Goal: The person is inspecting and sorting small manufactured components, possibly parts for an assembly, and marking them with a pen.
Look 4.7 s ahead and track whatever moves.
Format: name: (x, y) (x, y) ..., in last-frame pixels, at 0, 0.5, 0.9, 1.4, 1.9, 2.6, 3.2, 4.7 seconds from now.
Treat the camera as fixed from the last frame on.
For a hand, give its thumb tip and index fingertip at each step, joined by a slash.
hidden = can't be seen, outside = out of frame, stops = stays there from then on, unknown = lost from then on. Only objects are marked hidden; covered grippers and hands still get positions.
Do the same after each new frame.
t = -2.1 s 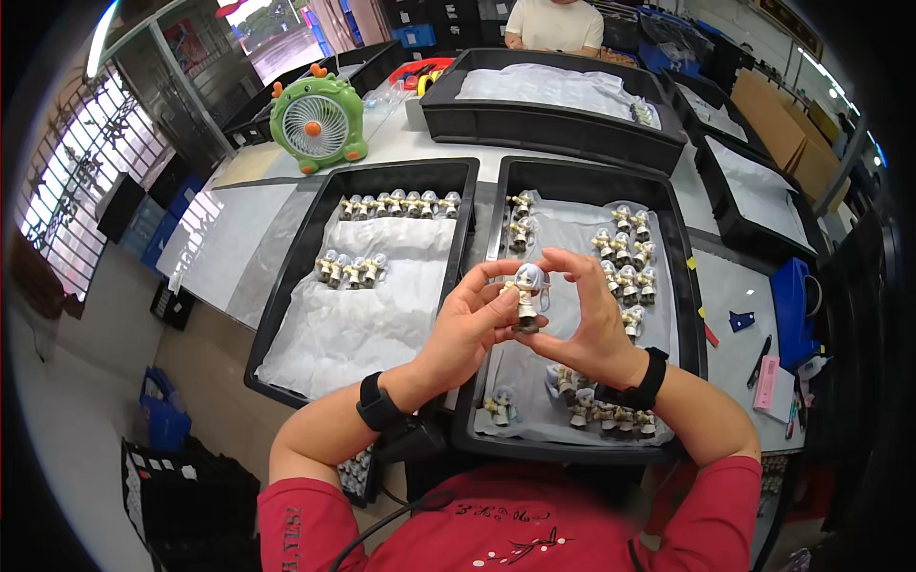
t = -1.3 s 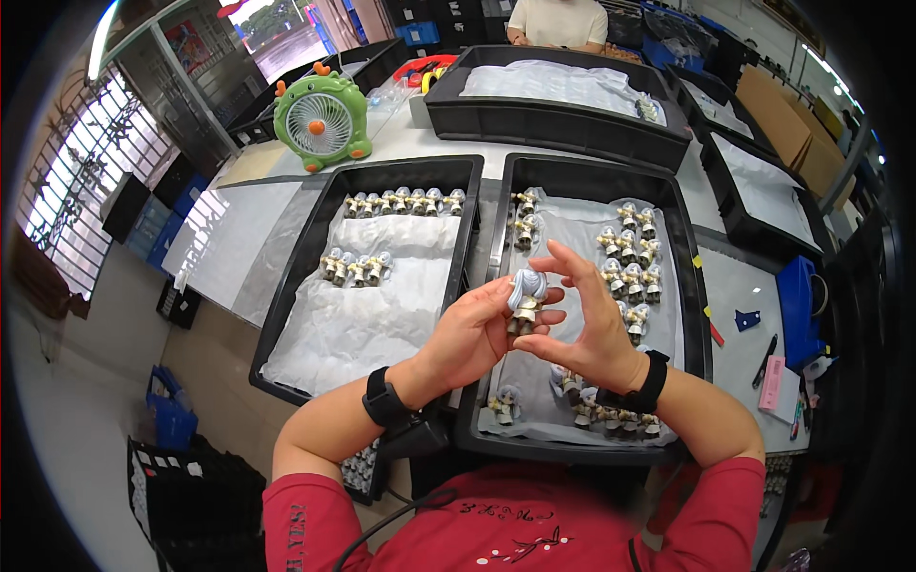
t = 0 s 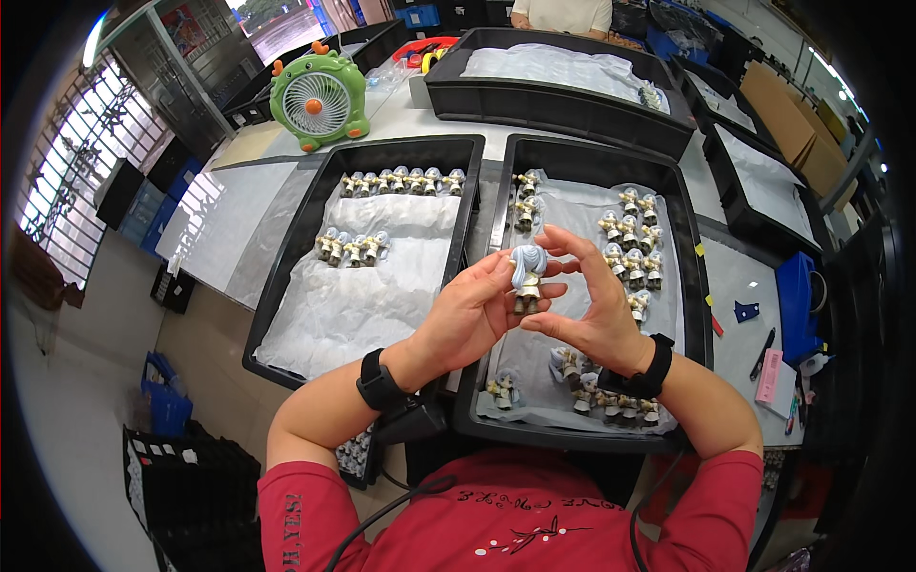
small white-haired figurine: (528, 277) (527, 280) (529, 280) (527, 285) (538, 278) (532, 277) (412, 230) (385, 253)
small white-haired figurine: (565, 366) (565, 366) (565, 366) (565, 366) (565, 366) (565, 366) (565, 366) (560, 285)
left hand: (507, 255)/(544, 247) (506, 256)/(544, 251) (509, 259)/(545, 257) (516, 258)/(542, 265) (512, 259)/(522, 257) (526, 282)/(523, 242) (420, 229)/(417, 207) (528, 261)/(544, 239)
right hand: (528, 326)/(551, 228) (528, 327)/(549, 234) (530, 328)/(552, 235) (530, 330)/(545, 232) (539, 322)/(537, 239) (531, 322)/(540, 236) (541, 297)/(545, 232) (558, 279)/(558, 249)

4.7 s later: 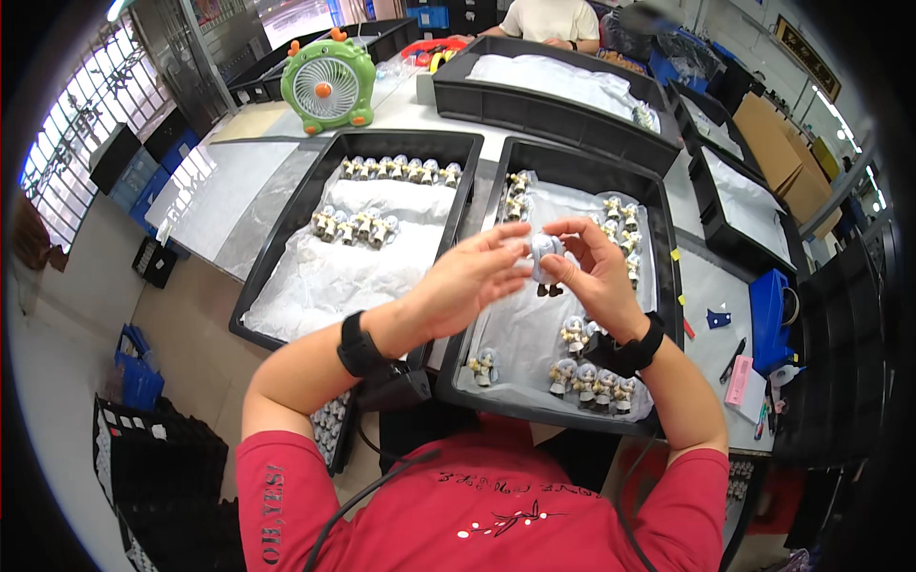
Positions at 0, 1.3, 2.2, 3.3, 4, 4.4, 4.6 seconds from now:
small white-haired figurine: (547, 265) (525, 261) (535, 255) (529, 257) stops
left hand: (519, 242)/(533, 228) (510, 245)/(531, 224) (506, 242)/(515, 214) (508, 237)/(523, 222) (508, 239)/(539, 232) (511, 235)/(545, 231) (515, 242)/(546, 226)
right hand: (544, 263)/(546, 237) (521, 307)/(532, 223) (524, 305)/(534, 221) (521, 300)/(530, 229) (522, 298)/(552, 213) (519, 301)/(558, 206) (521, 302)/(559, 208)

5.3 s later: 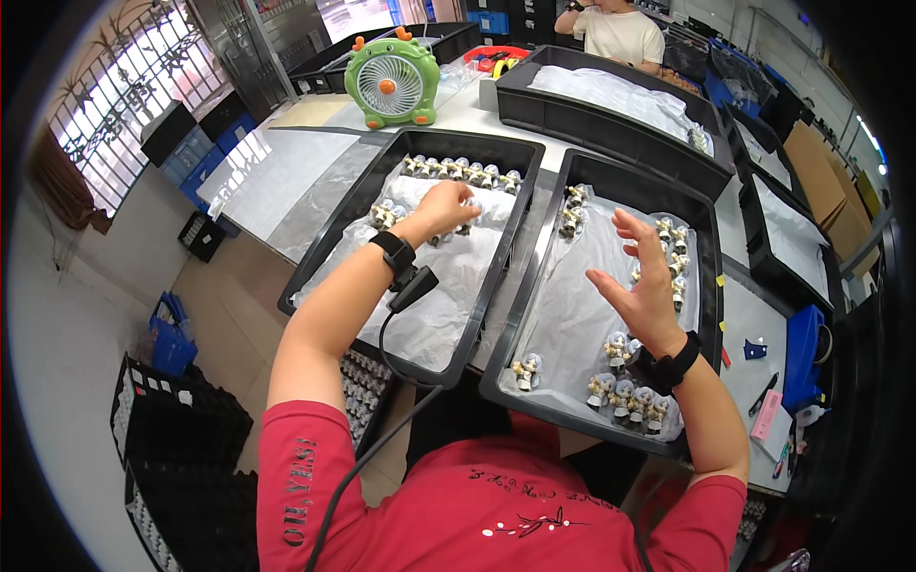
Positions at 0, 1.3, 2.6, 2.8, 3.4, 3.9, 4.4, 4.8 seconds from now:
small white-haired figurine: (465, 217) (461, 237) stops
small white-haired figurine: (617, 350) (586, 277) (578, 272) (570, 275) (581, 274) (580, 283) (576, 277) (577, 275)
left hand: (481, 213)/(469, 201) (577, 265)/(596, 248) (578, 276)/(577, 240) (584, 289)/(577, 240) (574, 269)/(579, 241) (564, 264)/(580, 248) (563, 251)/(589, 242) (564, 250)/(589, 241)
right hand: (595, 274)/(618, 213) (589, 297)/(602, 228) (569, 312)/(590, 245) (569, 313)/(585, 247) (571, 313)/(609, 226) (563, 327)/(607, 239) (557, 326)/(614, 223) (560, 326)/(607, 228)

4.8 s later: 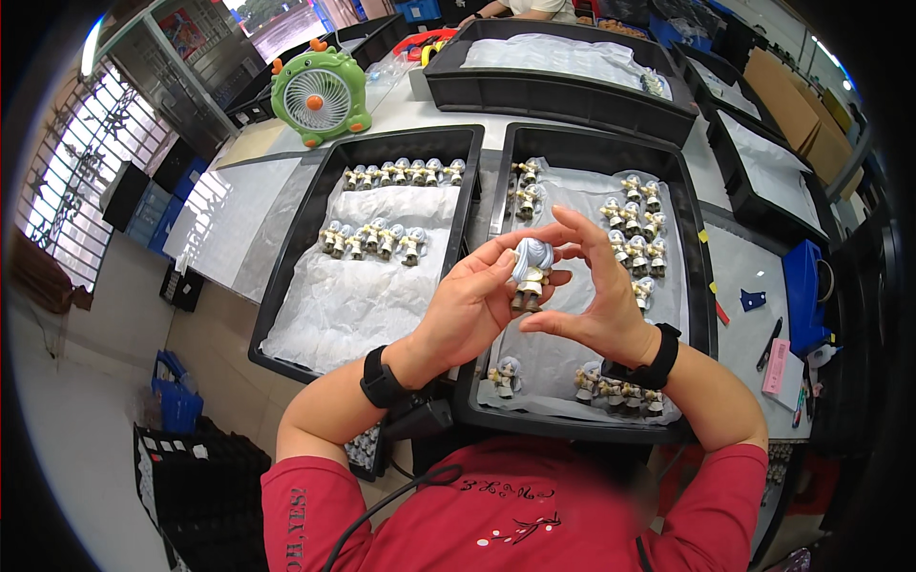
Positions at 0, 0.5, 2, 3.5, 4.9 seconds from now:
small white-haired figurine: (531, 273) (529, 272) (424, 218) (428, 239) (428, 239)
white tissue liner sheet: (355, 303) (355, 303) (355, 303) (380, 329) (375, 305)
left hand: (512, 248)/(543, 228) (510, 248)/(539, 227) (409, 209)/(442, 180) (411, 315)/(408, 307) (363, 334)/(379, 301)
right hand: (525, 331)/(556, 211) (526, 325)/(551, 230) (558, 257)/(559, 240) (567, 251)/(565, 240) (442, 309)/(439, 306)

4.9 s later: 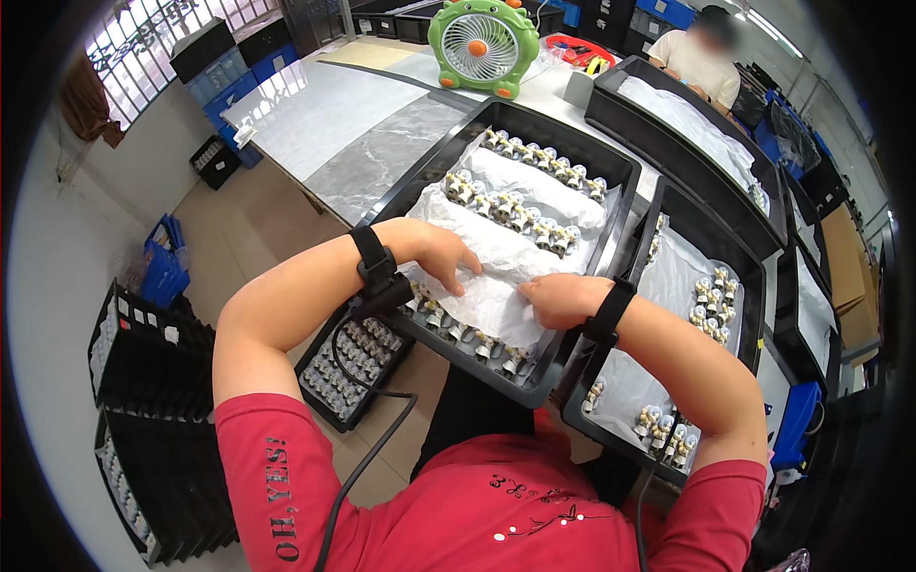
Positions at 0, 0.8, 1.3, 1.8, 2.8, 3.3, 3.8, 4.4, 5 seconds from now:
white tissue liner sheet: (490, 276) (485, 278) (477, 280) (477, 276) (485, 278) (487, 280) (485, 266) (476, 265) (472, 261)
left hand: (454, 296)/(476, 270) (425, 286)/(429, 265) (403, 278)/(404, 271) (396, 283)/(398, 279) (421, 319)/(440, 292) (435, 293)/(443, 288) (435, 255)/(434, 252) (413, 278)/(418, 272) (465, 320)/(476, 304)
right hand: (543, 307)/(535, 302) (537, 333)/(532, 320) (523, 369)/(529, 331) (533, 346)/(532, 341) (540, 342)/(515, 331) (531, 360)/(526, 337) (513, 359)/(512, 309) (514, 333)/(515, 323) (518, 327)/(511, 323)

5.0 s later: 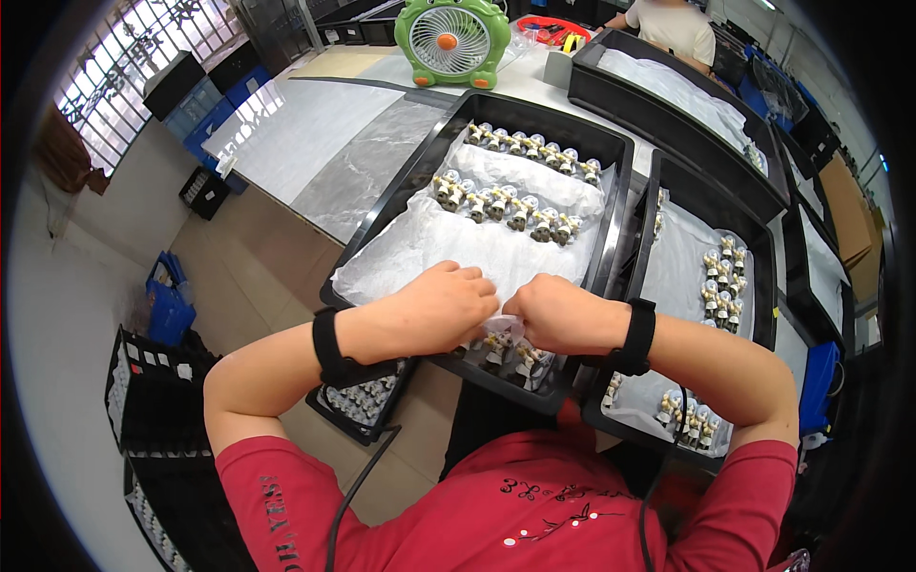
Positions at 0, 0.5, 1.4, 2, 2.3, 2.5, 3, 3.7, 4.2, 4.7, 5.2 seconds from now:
white tissue liner sheet: (472, 265) (471, 274) (471, 271) (472, 270) (471, 271) (470, 271) (468, 270) (464, 267) (464, 268) (473, 283) (473, 290)
left hand: (473, 327)/(482, 310) (461, 333)/(468, 332) (465, 337)/(469, 335) (465, 337)/(468, 334) (467, 339)/(468, 336) (466, 341)/(467, 336) (465, 342)/(468, 336) (464, 344)/(465, 339) (427, 329)/(429, 328) (438, 338)/(440, 334) (410, 324)/(395, 317)
right hand: (527, 328)/(521, 325) (542, 232)/(556, 197) (565, 251)/(576, 203) (578, 251)/(574, 204) (573, 248)/(581, 216) (527, 233)/(543, 192) (503, 222)/(518, 178) (484, 211)/(495, 180) (489, 217)/(495, 183) (520, 361)/(516, 354) (547, 376)/(522, 376)

